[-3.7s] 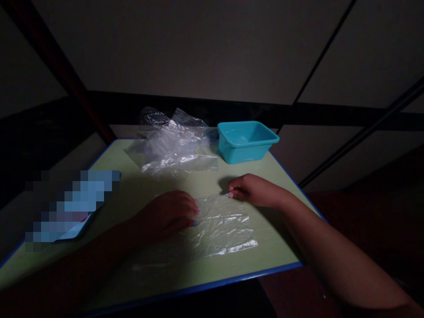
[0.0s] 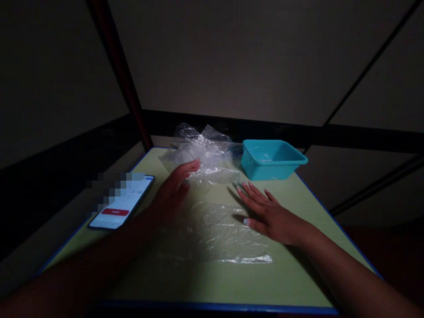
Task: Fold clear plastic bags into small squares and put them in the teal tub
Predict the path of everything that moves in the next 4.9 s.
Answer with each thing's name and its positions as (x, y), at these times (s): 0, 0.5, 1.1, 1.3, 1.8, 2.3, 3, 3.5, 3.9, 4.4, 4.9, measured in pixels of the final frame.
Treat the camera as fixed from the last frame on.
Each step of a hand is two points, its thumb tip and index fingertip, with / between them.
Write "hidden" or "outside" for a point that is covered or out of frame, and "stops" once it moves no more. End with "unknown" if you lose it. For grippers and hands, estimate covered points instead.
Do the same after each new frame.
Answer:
flat clear plastic bag: (213, 233) (213, 231) (217, 230) (215, 229) (214, 229) (215, 220) (206, 220) (213, 218) stops
left hand: (189, 182)/(200, 163) (216, 248)/(222, 201) (212, 248)/(219, 204) (213, 248)/(218, 204) (180, 168)/(201, 171) (168, 156)/(193, 172) (187, 168)/(202, 185) (225, 255)/(229, 217) (224, 266)/(230, 217) (208, 214)/(225, 203) (222, 245)/(227, 215)
right hand: (242, 221)/(236, 190) (239, 227)/(231, 198) (240, 234)/(232, 202) (246, 232)/(245, 199) (240, 236)/(232, 200) (245, 219)/(238, 190) (238, 288)/(212, 252) (236, 292)/(210, 249) (234, 275)/(213, 249) (236, 274)/(218, 251) (235, 275)/(220, 252)

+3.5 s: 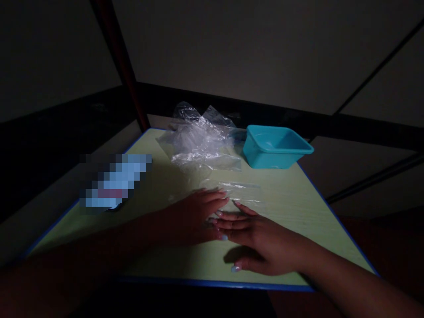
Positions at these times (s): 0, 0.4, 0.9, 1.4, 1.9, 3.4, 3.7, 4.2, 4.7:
flat clear plastic bag: (213, 203) (214, 202) (215, 203) (215, 204) (215, 201) (221, 198) (218, 195) stops
left hand: (224, 238)/(229, 202) (223, 248)/(231, 202) (210, 198)/(226, 189) (222, 228)/(228, 200) (211, 218)/(225, 202) (217, 213)/(225, 210) (213, 190)/(210, 198) (207, 185)/(203, 190) (217, 209)/(221, 187)
right hand: (235, 272)/(210, 232) (233, 256)/(213, 232) (235, 256)/(217, 234) (234, 257)/(219, 235) (240, 233)/(226, 224) (264, 211)/(263, 216) (258, 197)/(260, 204) (253, 190)/(250, 190) (253, 190)/(247, 186)

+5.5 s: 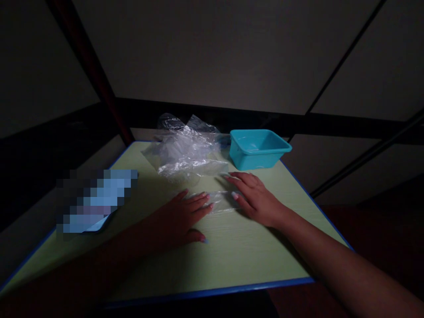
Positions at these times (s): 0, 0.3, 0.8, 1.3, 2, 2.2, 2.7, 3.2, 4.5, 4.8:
left hand: (207, 242)/(212, 207) (205, 218)/(207, 196) (189, 216)/(180, 207) (171, 218)/(164, 213) (190, 210)/(185, 202) (189, 207)/(183, 204) (179, 197)/(190, 186) (182, 173)/(183, 192) (224, 257)/(218, 208) (218, 244)/(214, 207)
right hand: (234, 196)/(226, 180) (225, 215)/(215, 191) (228, 215)/(217, 194) (228, 215)/(217, 194) (228, 218)/(217, 195) stops

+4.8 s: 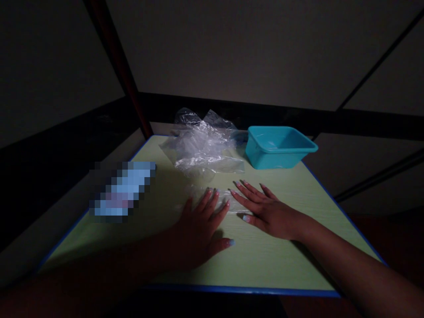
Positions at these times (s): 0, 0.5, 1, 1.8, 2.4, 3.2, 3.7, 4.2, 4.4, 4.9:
left hand: (232, 242)/(228, 204) (238, 271)/(241, 218) (229, 249)/(228, 205) (233, 235)/(233, 202) (220, 202)/(225, 187) (236, 239)/(237, 200) (233, 245)/(242, 211) (221, 210)/(225, 190) (218, 211)/(223, 192) (220, 212)/(219, 188)

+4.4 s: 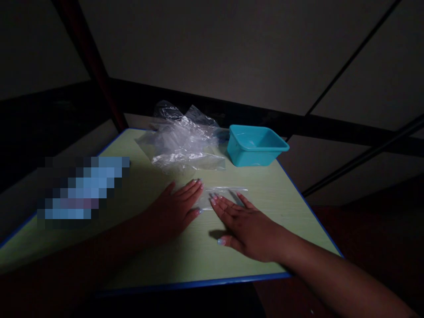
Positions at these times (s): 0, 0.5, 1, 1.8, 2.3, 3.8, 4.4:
flat clear plastic bag: (203, 198) (203, 197) (201, 198) (200, 197) (198, 196) (198, 200) (194, 204)
left hand: (197, 209)/(203, 189) (199, 210)/(199, 185) (211, 239)/(218, 202) (207, 220)/(209, 193) (187, 199)/(189, 175) (209, 215)/(208, 182) (222, 240)/(215, 196)
right hand: (216, 245)/(212, 204) (222, 226)/(235, 196) (218, 205)/(219, 180) (213, 204)/(211, 182) (214, 203)/(211, 180) (214, 207)/(209, 182) (210, 211)/(202, 191)

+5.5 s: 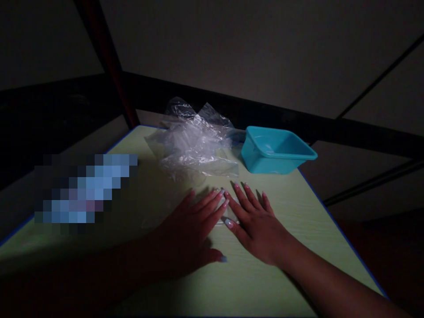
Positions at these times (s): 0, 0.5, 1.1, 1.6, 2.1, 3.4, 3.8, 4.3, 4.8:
flat clear plastic bag: (209, 210) (207, 210) (208, 209) (207, 209) (210, 216) (213, 220) (216, 219) stops
left hand: (225, 256)/(226, 205) (212, 226)/(212, 193) (204, 197)/(203, 178) (197, 194)/(184, 191) (195, 177)/(186, 192) (201, 197)/(189, 203) (204, 214)/(192, 213) (205, 198)/(197, 195) (196, 217)/(194, 216)
right hand: (227, 222)/(224, 193) (235, 220)/(225, 195) (238, 215)/(230, 190) (237, 221)/(231, 187) (229, 264)/(212, 216) (237, 262)/(217, 215) (235, 272)/(213, 221) stops

